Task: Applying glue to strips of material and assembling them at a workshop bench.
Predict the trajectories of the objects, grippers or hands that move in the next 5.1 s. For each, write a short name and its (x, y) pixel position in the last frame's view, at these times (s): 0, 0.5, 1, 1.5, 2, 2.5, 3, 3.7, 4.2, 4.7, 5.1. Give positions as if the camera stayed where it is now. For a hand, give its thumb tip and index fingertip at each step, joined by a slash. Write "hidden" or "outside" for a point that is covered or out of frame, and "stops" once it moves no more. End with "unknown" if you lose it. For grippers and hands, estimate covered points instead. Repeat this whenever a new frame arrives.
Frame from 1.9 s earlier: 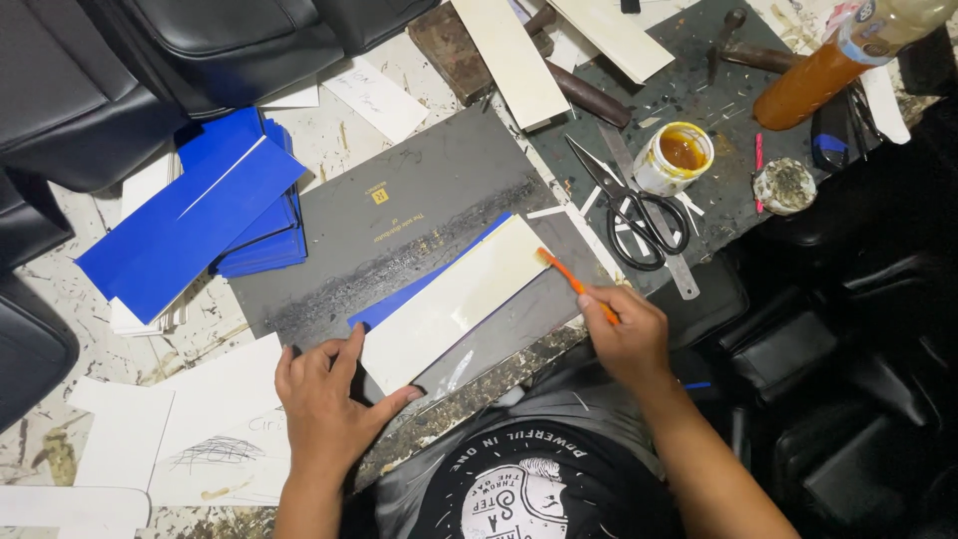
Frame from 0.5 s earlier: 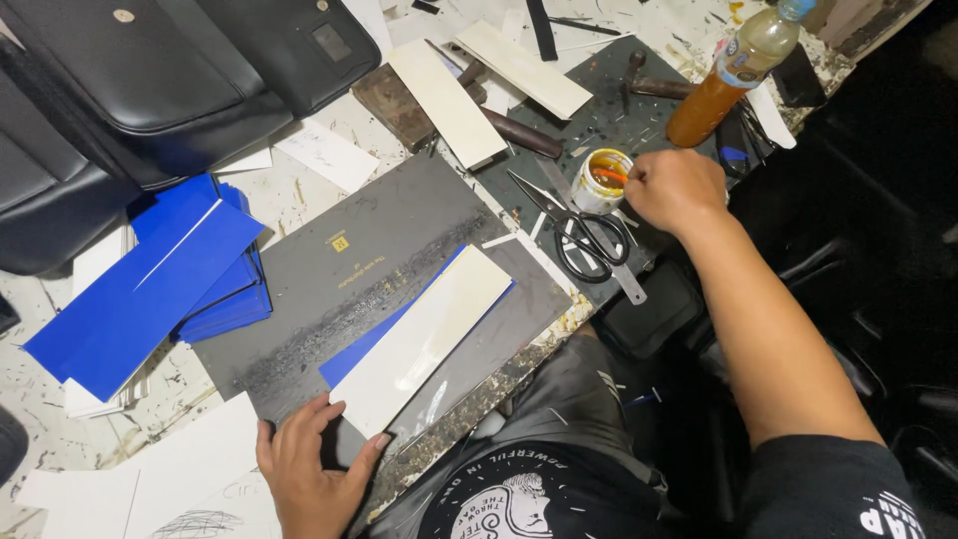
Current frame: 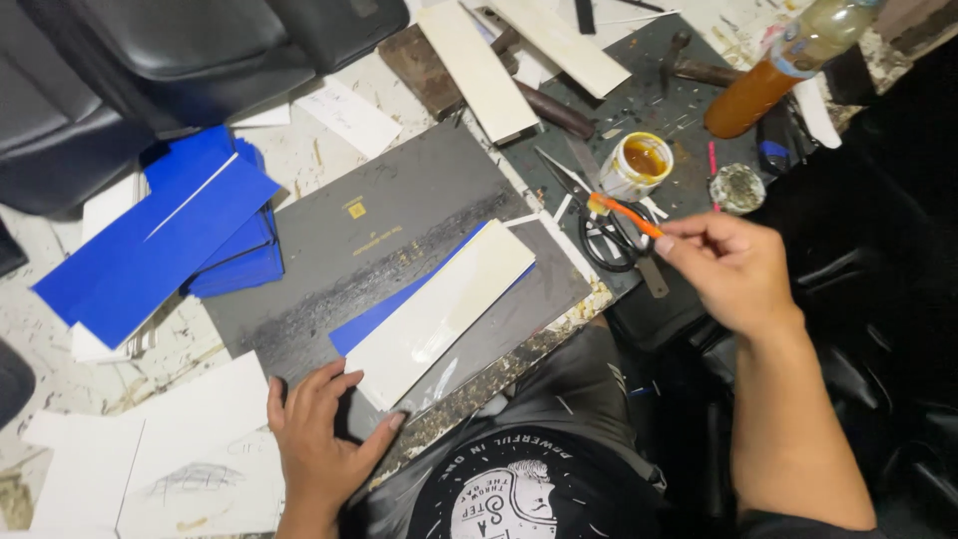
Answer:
orange toothbrush: (632, 217) (476, 315) (455, 324) (430, 345) (378, 397) (446, 354) (402, 410) (455, 381) (445, 417) (671, 173) (694, 203)
left hand: (404, 419)/(360, 380) (385, 415)/(353, 382) (386, 423)/(354, 388) (387, 419)/(326, 375) (388, 421)/(309, 368) (385, 423)/(307, 366) (351, 433)/(309, 366) (359, 429)/(320, 365) (382, 430)/(335, 365) (392, 424)/(330, 366) (385, 418)/(325, 360)
right hand: (662, 249)/(660, 239) (495, 327)/(494, 332) (474, 340)/(471, 336) (439, 361)/(444, 364) (398, 406)/(410, 408) (461, 365)/(462, 364) (427, 414)/(431, 411) (475, 394)/(474, 399) (479, 424)/(472, 414) (687, 186)/(689, 181) (711, 217)/(715, 208)

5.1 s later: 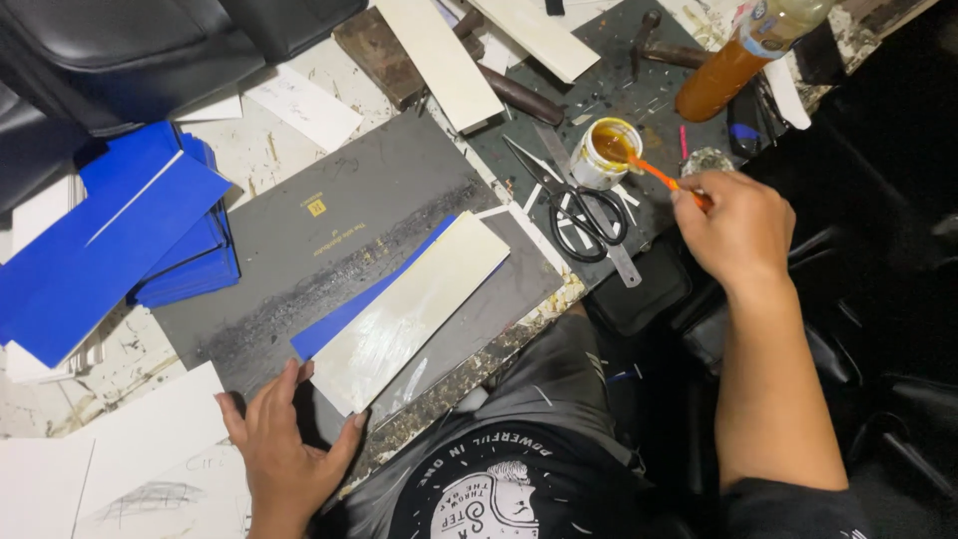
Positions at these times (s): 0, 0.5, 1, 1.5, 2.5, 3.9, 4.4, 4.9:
orange toothbrush: (669, 183) (416, 411) (408, 409) (497, 306) (505, 301) (567, 250) (545, 230) (515, 207)
cream rectangular strip: (409, 313) (409, 313) (409, 313) (409, 313) (409, 313) (406, 280) (404, 290) (391, 294)
left hand: (362, 415)/(295, 358) (369, 412)/(306, 360) (367, 410)/(305, 359) (368, 412)/(305, 359) (385, 409)/(326, 353) (314, 369)/(318, 352) (330, 381)/(316, 343) (318, 401)/(301, 357)
right hand: (686, 197)/(690, 188) (453, 410)/(448, 409) (436, 408)/(435, 411) (502, 322)/(505, 318) (527, 310)/(523, 307) (575, 276)/(574, 264) (556, 229)/(540, 228) (528, 209)/(511, 210)

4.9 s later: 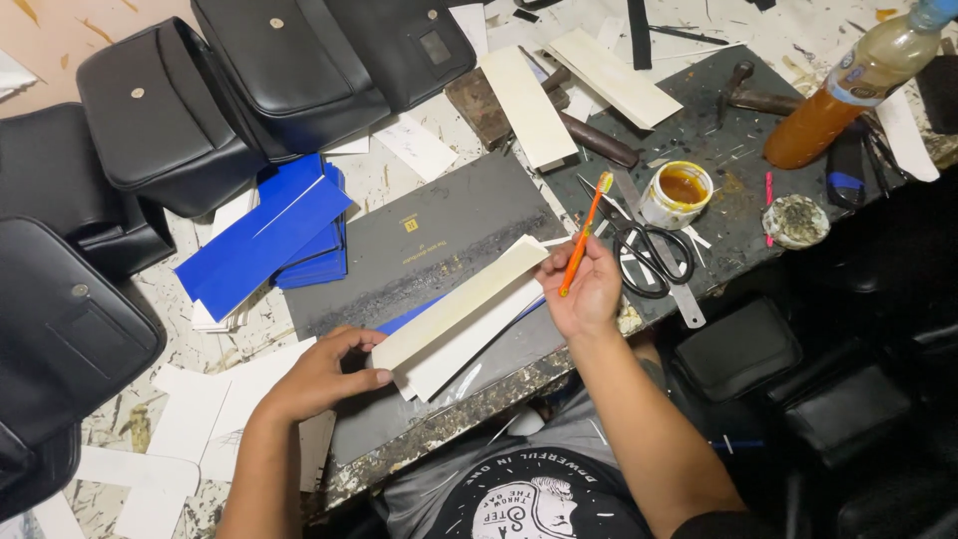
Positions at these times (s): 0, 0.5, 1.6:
orange toothbrush: (584, 237) (583, 246) (638, 300)
cream rectangular strip: (461, 304) (354, 178) (474, 136)
left hand: (386, 383)/(382, 347) (331, 280)/(325, 267) (481, 207)/(463, 199)
right hand: (597, 239)/(580, 239) (595, 249)/(579, 249) (649, 307)/(637, 300)

